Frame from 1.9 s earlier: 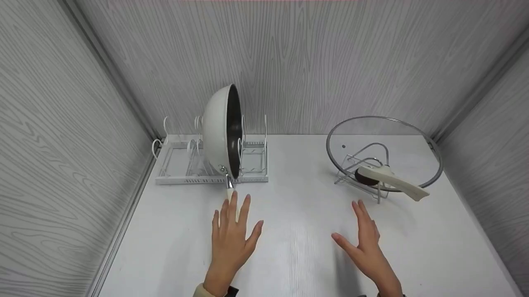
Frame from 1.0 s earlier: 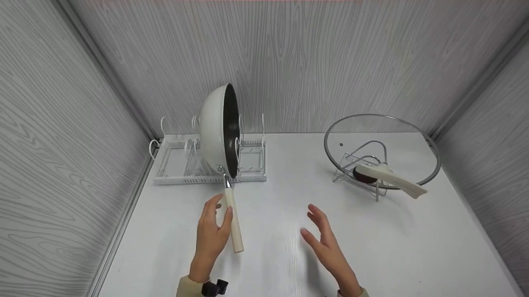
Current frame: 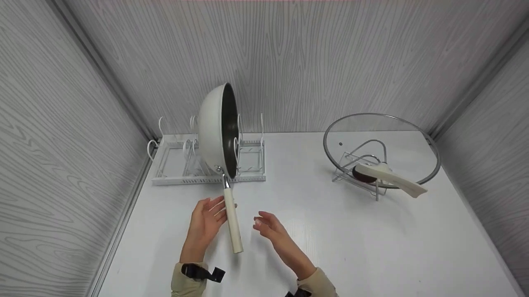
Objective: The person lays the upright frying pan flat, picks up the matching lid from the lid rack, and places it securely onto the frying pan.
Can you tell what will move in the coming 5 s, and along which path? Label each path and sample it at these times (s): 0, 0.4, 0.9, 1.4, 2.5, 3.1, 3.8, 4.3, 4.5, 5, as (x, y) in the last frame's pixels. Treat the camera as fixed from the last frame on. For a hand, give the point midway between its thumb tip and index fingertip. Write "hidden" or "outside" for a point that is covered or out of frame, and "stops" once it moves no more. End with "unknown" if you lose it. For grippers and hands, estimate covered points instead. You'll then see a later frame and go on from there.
cream frying pan: (219, 133) (219, 133) (219, 133) (219, 133) (219, 133) (219, 133) (218, 126) (216, 123) (216, 122) (214, 119)
left hand: (213, 194) (219, 193) (223, 189) (229, 185) (234, 193) (233, 193) (233, 190) stops
right hand: (255, 213) (239, 220) (227, 221) (221, 226) (221, 230) stops

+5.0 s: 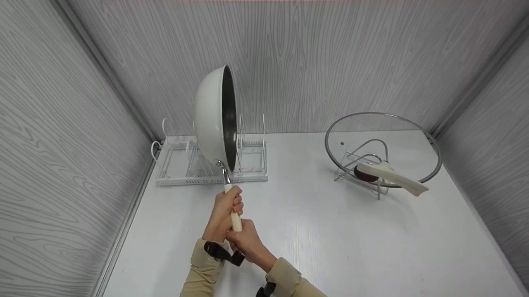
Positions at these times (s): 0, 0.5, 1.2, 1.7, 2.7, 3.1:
cream frying pan: (217, 120) (213, 115) (210, 110) (207, 109) (216, 102) (220, 102)
right hand: (224, 231) (222, 231) (221, 234) (220, 237) (226, 241) (229, 241)

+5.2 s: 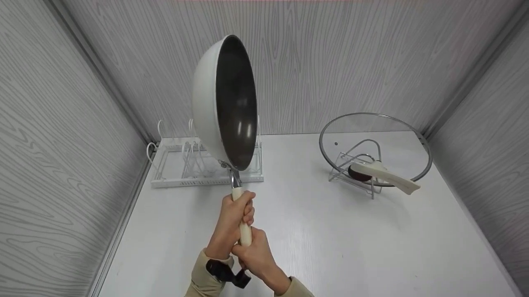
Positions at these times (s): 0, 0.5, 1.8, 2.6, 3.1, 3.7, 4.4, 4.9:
right hand: (230, 240) (230, 241) (235, 241) stops

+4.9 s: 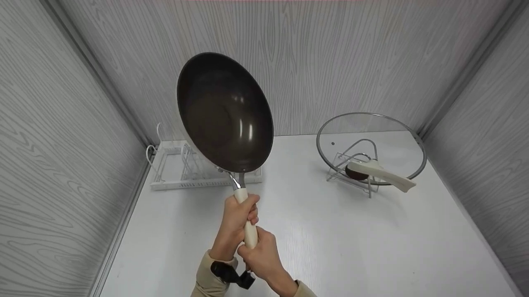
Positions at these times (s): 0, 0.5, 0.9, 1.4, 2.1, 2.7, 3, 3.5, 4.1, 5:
cream frying pan: (226, 115) (223, 115) (222, 116) (225, 117) (229, 121) (230, 120) (233, 121) (234, 124) (237, 126) (239, 129)

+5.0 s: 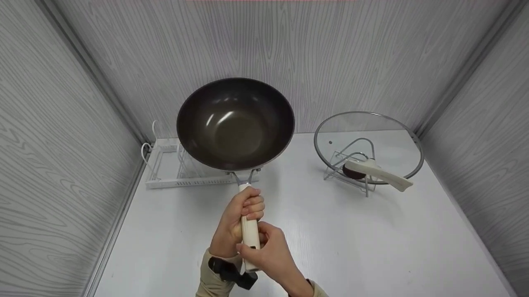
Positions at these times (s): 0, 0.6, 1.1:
right hand: (236, 234) (237, 234) (261, 214)

